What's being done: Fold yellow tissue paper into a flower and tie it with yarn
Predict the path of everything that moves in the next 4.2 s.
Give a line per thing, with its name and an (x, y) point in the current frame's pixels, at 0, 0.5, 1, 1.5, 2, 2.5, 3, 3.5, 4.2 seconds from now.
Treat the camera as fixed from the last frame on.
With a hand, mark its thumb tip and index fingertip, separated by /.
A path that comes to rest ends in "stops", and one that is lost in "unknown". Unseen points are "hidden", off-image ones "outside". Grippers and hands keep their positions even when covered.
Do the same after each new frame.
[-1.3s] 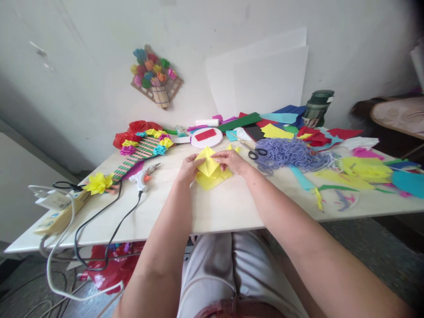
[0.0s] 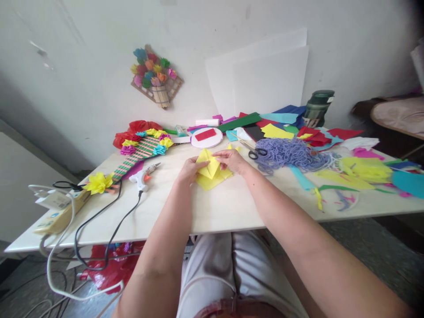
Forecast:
right hand: (215, 159)/(211, 156) (216, 157)/(220, 160) (215, 157)/(220, 160) (219, 162)/(204, 156) (208, 168)/(204, 169) (209, 166)/(205, 166) (208, 171)/(200, 171) (207, 172)/(202, 169) (210, 165)/(213, 166)

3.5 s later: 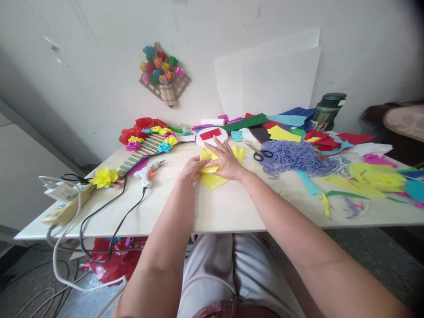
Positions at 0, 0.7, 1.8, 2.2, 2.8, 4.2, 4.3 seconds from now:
right hand: (211, 171)/(206, 168) (214, 165)/(217, 165) (214, 163)/(218, 164) (216, 158)/(218, 163) (219, 161)/(221, 160) (216, 164)/(220, 163) (216, 164)/(221, 163)

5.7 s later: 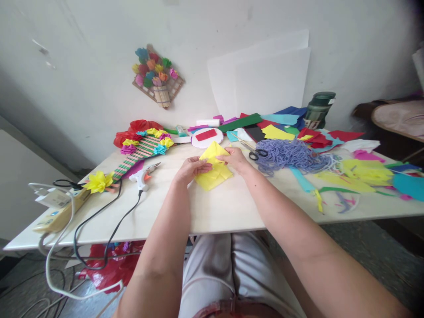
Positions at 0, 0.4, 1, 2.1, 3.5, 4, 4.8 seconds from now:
yellow tissue paper sheet: (213, 155) (213, 155) (212, 157) (208, 157) (212, 161) stops

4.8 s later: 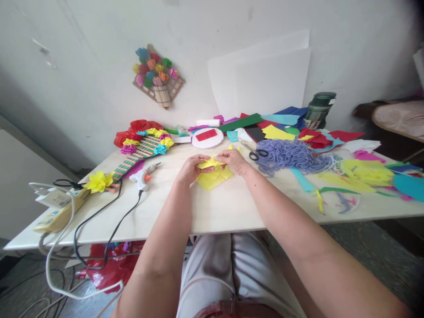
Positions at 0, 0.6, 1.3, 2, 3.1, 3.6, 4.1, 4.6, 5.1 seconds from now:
left hand: (204, 162)/(208, 158) (209, 159)/(209, 161) (210, 161)/(210, 163) (211, 161)/(210, 163) (200, 157)/(199, 160) stops

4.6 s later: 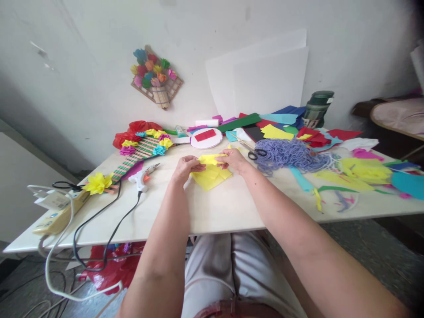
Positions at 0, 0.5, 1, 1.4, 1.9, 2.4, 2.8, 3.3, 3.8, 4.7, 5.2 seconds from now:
left hand: (201, 162)/(199, 162) (199, 163)/(199, 163) (198, 161)/(199, 161) (202, 162)/(201, 159) (209, 165)/(208, 163) (208, 162)/(206, 160) (206, 161)/(206, 157) (203, 161)/(204, 158) (199, 160)/(206, 159) (210, 162)/(207, 165) (208, 161)/(205, 165)

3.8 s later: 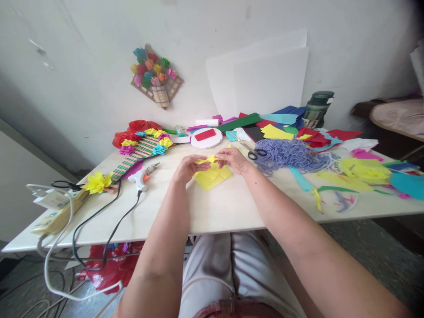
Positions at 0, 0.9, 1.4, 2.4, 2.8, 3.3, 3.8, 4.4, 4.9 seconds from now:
left hand: (199, 160)/(206, 159) (210, 162)/(207, 165) (208, 161)/(205, 165) (210, 161)/(208, 163) (207, 160)/(203, 165) (213, 164)/(208, 166) (215, 164)/(210, 166) stops

